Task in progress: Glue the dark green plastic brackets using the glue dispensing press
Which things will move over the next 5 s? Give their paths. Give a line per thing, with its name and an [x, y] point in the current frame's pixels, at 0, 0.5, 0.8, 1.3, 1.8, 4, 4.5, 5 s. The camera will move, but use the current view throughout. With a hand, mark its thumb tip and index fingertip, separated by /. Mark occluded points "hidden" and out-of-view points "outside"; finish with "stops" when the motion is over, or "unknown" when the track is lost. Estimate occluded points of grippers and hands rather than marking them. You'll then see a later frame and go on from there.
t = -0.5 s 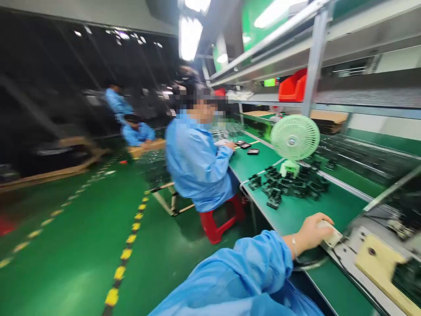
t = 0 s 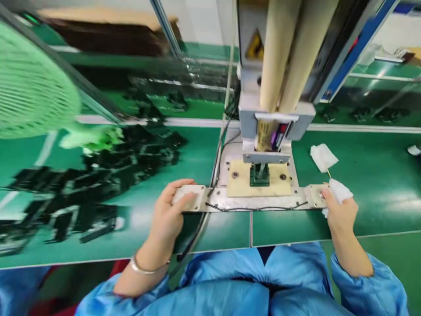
dark green plastic bracket: [259, 175] [259, 175] [260, 173] [254, 208] [273, 263] [211, 100] [211, 100] hidden
dark green plastic bracket: hidden hidden hidden hidden hidden hidden [195, 106] [225, 207]
white wiping cloth: [338, 192] [341, 191] [340, 191] [340, 192] [322, 305] hidden hidden [342, 213]
left hand: [194, 192]/[190, 183] [217, 183]/[201, 165] [263, 185]/[256, 158] [262, 197]/[253, 197] outside/[253, 253] [193, 76]/[184, 73] [189, 93]/[190, 99] [224, 217]/[228, 186]
right hand: [323, 188]/[327, 184] [326, 186]/[331, 183] [325, 187]/[330, 184] [323, 186]/[329, 182] [294, 284]/[303, 308] unknown

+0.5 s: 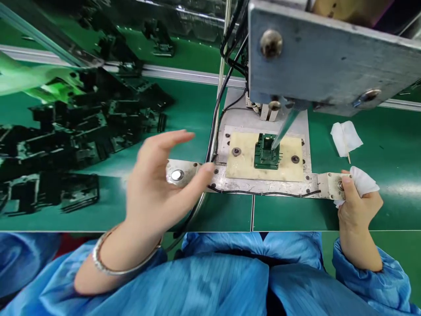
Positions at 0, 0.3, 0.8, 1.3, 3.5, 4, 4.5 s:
dark green plastic bracket: [266, 152] [266, 152] [257, 193] [285, 286] [201, 33] [201, 33] hidden
dark green plastic bracket: hidden hidden hidden hidden hidden [174, 35] [222, 196]
white wiping cloth: [360, 183] [359, 183] [358, 183] outside hidden hidden [354, 206]
left hand: [212, 164]/[189, 137] [272, 170]/[264, 133] [273, 189]/[258, 183] unknown
right hand: [344, 176]/[349, 171] [342, 176]/[346, 172] [340, 175]/[345, 170] [303, 294]/outside unknown

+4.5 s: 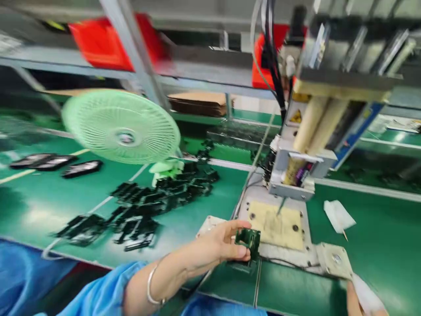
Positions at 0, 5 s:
left hand: [248, 254]/[250, 227] [224, 226]/[225, 220]

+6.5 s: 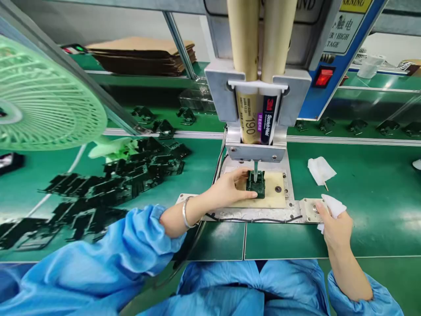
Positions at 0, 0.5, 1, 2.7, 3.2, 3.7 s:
dark green plastic bracket: [255, 183] [245, 227] [246, 270] [218, 115] [227, 121] [227, 121]
dark green plastic bracket: hidden hidden hidden [188, 116] [189, 111] [206, 150]
white wiping cloth: [332, 207] [338, 209] [287, 305] hidden hidden hidden
left hand: [259, 193]/[256, 175] [246, 238]/[246, 216] [244, 304]/[239, 246] [222, 117]/[215, 111] [201, 109]/[194, 108] [213, 153]/[212, 140]
right hand: [316, 202]/[321, 198] [322, 204]/[327, 208] [272, 285]/[269, 298] unknown

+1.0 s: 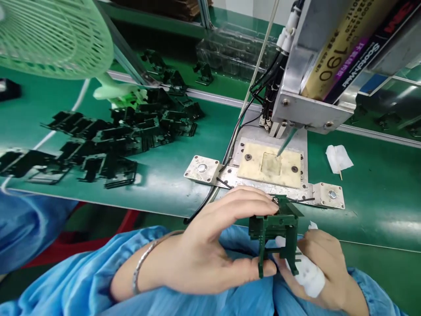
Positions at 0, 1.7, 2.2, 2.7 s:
dark green plastic bracket: [276, 235] [236, 79] [245, 88] [245, 88]
dark green plastic bracket: hidden [203, 71] [205, 65] [227, 111]
left hand: [272, 265]/[280, 211] [241, 81]/[233, 72] [218, 66]/[210, 63] [235, 116]/[232, 102]

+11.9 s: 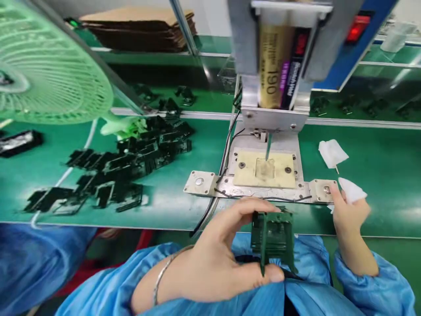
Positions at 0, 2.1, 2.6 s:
dark green plastic bracket: [273, 239] [219, 97] [219, 97]
left hand: [280, 271]/[272, 209] [216, 53]/[211, 53] [218, 119]/[210, 107]

